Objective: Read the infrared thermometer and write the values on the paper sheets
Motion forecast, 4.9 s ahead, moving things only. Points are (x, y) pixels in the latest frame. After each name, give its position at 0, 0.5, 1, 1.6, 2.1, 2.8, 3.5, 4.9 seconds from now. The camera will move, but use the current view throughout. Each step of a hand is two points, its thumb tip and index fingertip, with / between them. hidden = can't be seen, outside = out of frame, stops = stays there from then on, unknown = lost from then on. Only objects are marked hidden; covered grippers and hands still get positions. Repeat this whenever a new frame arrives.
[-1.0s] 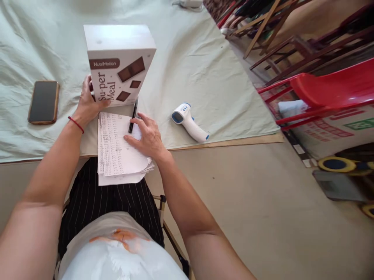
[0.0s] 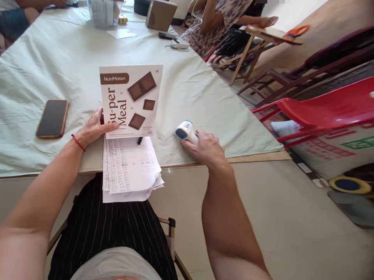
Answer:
white NutriMotion Super Meal box: (131, 102) (131, 101) (133, 102) (137, 101) stops
white and blue infrared thermometer: (191, 135) (174, 134) (145, 147) (146, 148) stops
left hand: (120, 127)/(117, 113) (121, 130)/(118, 116) (123, 130)/(118, 114) (129, 135)/(124, 108) stops
right hand: (181, 140)/(188, 134) (155, 145)/(157, 143) (130, 152)/(134, 153) (130, 152)/(134, 155) stops

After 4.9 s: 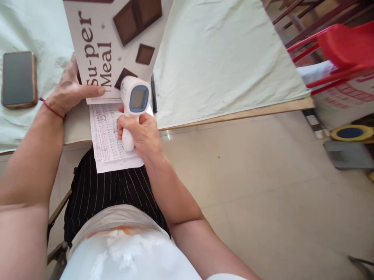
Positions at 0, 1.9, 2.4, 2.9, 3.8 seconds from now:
black pen: (154, 93) (170, 81) (154, 88) (147, 91) (146, 93)
white and blue infrared thermometer: (133, 110) (204, 98) stops
left hand: (108, 93)/(101, 58) (108, 101)/(87, 57) unknown
right hand: (113, 114)/(121, 121) (121, 99)/(131, 94) (123, 94)/(124, 94) (118, 95)/(120, 95) (118, 96)/(120, 97)

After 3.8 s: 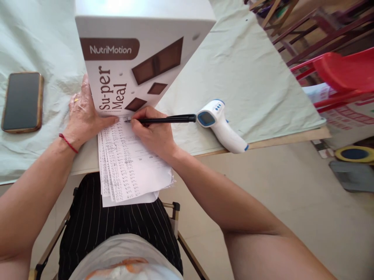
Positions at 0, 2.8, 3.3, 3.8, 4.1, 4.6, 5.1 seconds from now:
black pen: (162, 120) (168, 109) (168, 109) (164, 112) (163, 112) stops

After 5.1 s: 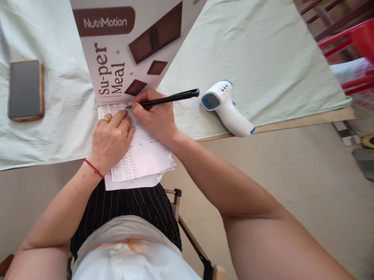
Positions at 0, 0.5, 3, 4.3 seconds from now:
white NutriMotion Super Meal box: (131, 45) (131, 45) (129, 39) (142, 88)
white and blue infrared thermometer: (227, 109) (227, 109) (227, 109) (172, 184)
left hand: (130, 126)/(129, 121) (130, 127)/(130, 122) (112, 100)/(100, 67) (120, 147)/(104, 109)
right hand: (134, 102)/(135, 107) (134, 102)/(134, 106) (183, 92)/(173, 88) (146, 190)/(141, 171)

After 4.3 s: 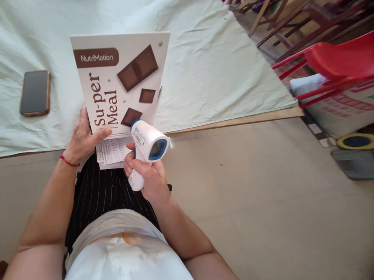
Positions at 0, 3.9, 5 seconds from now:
white NutriMotion Super Meal box: (121, 84) (125, 98) (83, 48)
white and blue infrared thermometer: (145, 152) hidden (197, 95)
left hand: (110, 132)/(99, 105) (114, 137)/(104, 111) (94, 89)/(78, 71)
right hand: (128, 159)/(126, 150) (177, 97)/(174, 90) (141, 127)/(140, 121)

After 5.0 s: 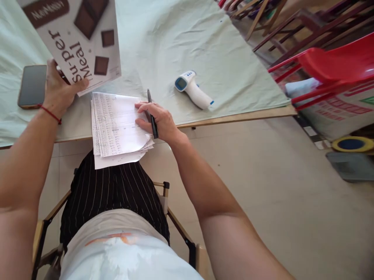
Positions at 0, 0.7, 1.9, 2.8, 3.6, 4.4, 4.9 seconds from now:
white NutriMotion Super Meal box: (79, 39) (94, 52) stops
black pen: (152, 114) (152, 115) (143, 92) (139, 96) (139, 94) stops
left hand: (90, 82)/(76, 65) (93, 86)/(72, 80) (121, 129)/(116, 116) stops
right hand: (137, 121)/(136, 116) (136, 123)/(136, 120) (119, 100)/(122, 99) (118, 104)/(121, 104) stops

